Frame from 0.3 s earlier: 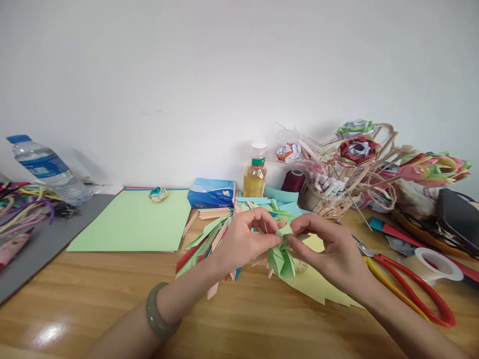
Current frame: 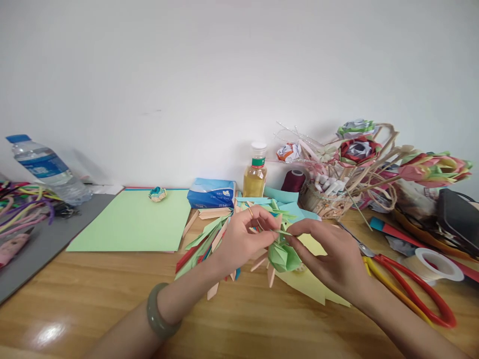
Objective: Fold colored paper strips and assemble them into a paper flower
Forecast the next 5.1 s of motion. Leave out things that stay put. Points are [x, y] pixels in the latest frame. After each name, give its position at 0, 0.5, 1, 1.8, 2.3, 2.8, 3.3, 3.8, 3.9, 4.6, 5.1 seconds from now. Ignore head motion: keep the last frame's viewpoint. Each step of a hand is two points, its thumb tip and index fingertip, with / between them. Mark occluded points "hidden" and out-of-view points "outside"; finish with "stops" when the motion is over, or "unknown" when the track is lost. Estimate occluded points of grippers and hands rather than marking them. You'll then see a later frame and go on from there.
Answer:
green and peach paper flower: [282, 251] [279, 219] [284, 217] [285, 216] [284, 225] [286, 227] [286, 228] [287, 228] [285, 235] [285, 240] [285, 241]
left hand: [278, 229]/[275, 227] [274, 218]/[268, 218] [268, 230]/[275, 234] [272, 227]/[269, 232] [271, 226]/[274, 228] [275, 225]/[282, 232] [275, 227]/[283, 235] [271, 227]/[281, 235] [269, 225]/[279, 233] [273, 221]/[276, 219] [282, 230]/[288, 222]
right hand: [292, 235]/[290, 241] [305, 223]/[305, 223] [289, 226]/[295, 237] [294, 221]/[299, 234] [294, 219]/[299, 234] [292, 222]/[303, 240] [294, 223]/[304, 241] [303, 217]/[314, 240] [314, 208]/[327, 237] [293, 228]/[293, 237] [292, 232]/[288, 230]

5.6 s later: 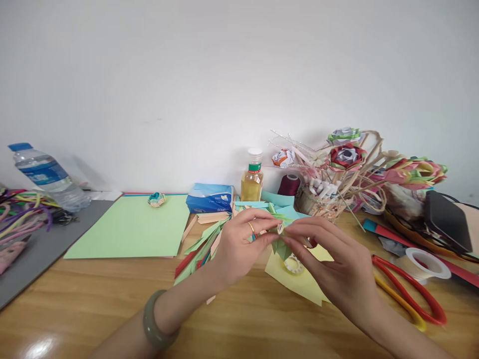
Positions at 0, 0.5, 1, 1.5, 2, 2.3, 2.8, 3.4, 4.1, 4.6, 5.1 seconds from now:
green and peach paper flower: [282, 240] [284, 243] [287, 249] [284, 251] [284, 253] [284, 253] [281, 249] [281, 250] [283, 253] [280, 252] [280, 250]
left hand: [277, 233]/[286, 224] [278, 234]/[286, 225] [281, 237]/[284, 231] [287, 240]/[277, 232] [289, 242]/[275, 239] [284, 241]/[273, 240] [281, 237]/[273, 236] [280, 235]/[274, 233] [277, 242]/[277, 233] [279, 239]/[273, 233] [274, 237]/[271, 233]

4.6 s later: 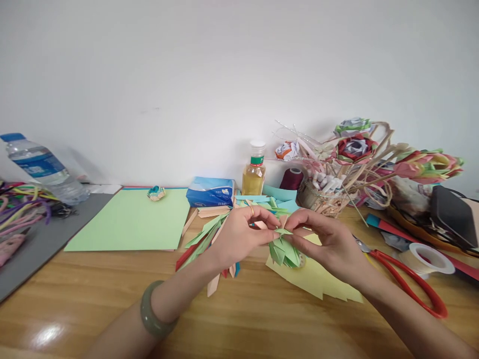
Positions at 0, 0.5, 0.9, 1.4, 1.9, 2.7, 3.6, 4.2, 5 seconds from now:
green and peach paper flower: [284, 246] [284, 244] [285, 242] [280, 229] [279, 209] [280, 216] [282, 212] [279, 220] [280, 222]
left hand: [283, 234]/[277, 227] [277, 231]/[274, 227] [275, 229]/[279, 216] [272, 222]/[276, 213] [265, 224]/[274, 232] [262, 224]/[273, 230] [265, 228]/[274, 235] [260, 225]/[272, 236] [261, 226]/[269, 239]
right hand: [287, 235]/[288, 234] [285, 231]/[284, 229] [291, 229]/[289, 231] [293, 227]/[288, 233] [290, 230]/[292, 231] [300, 212]/[303, 222] [287, 224]/[291, 227] [288, 219]/[293, 229] [288, 220]/[294, 231]

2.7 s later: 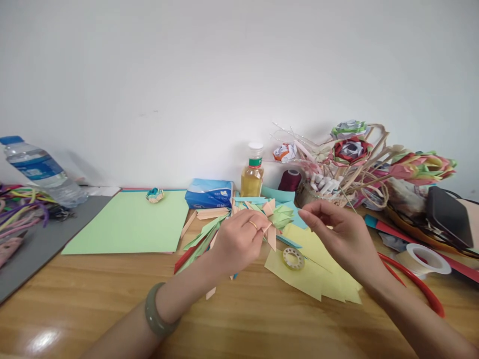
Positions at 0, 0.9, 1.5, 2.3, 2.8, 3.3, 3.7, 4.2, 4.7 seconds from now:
left hand: [259, 226]/[271, 231] [263, 230]/[271, 237] [257, 227]/[269, 238] [259, 228]/[267, 240] [269, 221]/[252, 219] [279, 244]/[282, 207] [282, 237]/[276, 214] [285, 239]/[278, 217] [284, 238]/[290, 210]
right hand: [297, 213]/[300, 224] [284, 225]/[289, 228] [285, 220]/[291, 231] [286, 221]/[292, 232] [283, 246]/[283, 200] [288, 229]/[285, 217] [288, 233]/[289, 224] [290, 234]/[287, 225] [296, 222]/[291, 215]

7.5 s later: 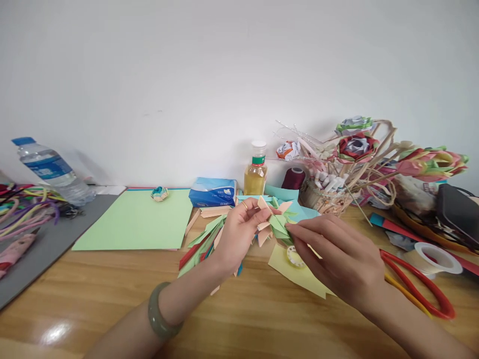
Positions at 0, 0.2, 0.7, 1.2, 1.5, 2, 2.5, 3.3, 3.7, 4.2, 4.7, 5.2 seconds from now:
green and peach paper flower: [278, 223] [278, 225] [276, 234] [273, 247] [269, 251] [272, 243] [283, 237] [285, 236] [287, 236] [285, 253] [287, 262] [284, 253]
left hand: [273, 207]/[273, 211] [274, 207]/[271, 212] [275, 223]/[272, 221] [280, 232]/[275, 218] [280, 231]/[271, 222] [284, 232]/[283, 227] [282, 229]/[281, 224] [281, 229]/[282, 226] [283, 230]/[283, 228] [295, 240]/[275, 235] [295, 246]/[283, 239] [288, 236]/[282, 232]
right hand: [296, 235]/[284, 234] [297, 235]/[287, 222] [287, 243]/[277, 220] [284, 254]/[276, 244] [295, 232]/[289, 215] [288, 232]/[285, 229] [289, 230]/[286, 222] [292, 229]/[289, 228] [296, 229]/[300, 236] [289, 234]/[294, 238] [288, 239]/[291, 240] [286, 237]/[295, 239]

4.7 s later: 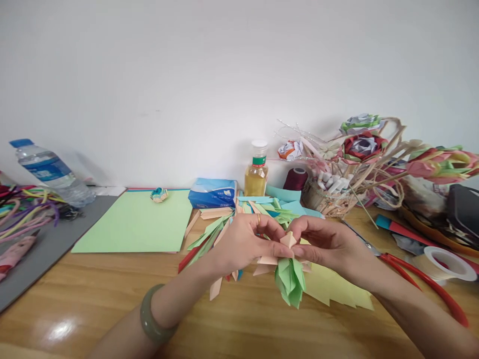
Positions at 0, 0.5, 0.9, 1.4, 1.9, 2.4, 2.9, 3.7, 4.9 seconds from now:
green and peach paper flower: [289, 270] [285, 260] [289, 261] [283, 255] [288, 258] [279, 253] [280, 251] [281, 247] [285, 222]
left hand: [298, 254]/[284, 245] [289, 242]/[283, 237] [289, 240]/[283, 237] [289, 240]/[279, 233] [283, 248]/[284, 260] [275, 238]/[281, 242] [278, 235]/[279, 241] [275, 225]/[279, 217] [275, 232]/[287, 236]
right hand: [289, 245]/[293, 247] [288, 243]/[298, 245] [288, 241]/[291, 243] [291, 240]/[289, 242] [301, 252]/[296, 255] [293, 242]/[290, 247] [292, 237]/[288, 242] [292, 235]/[284, 238] [298, 222]/[298, 235]

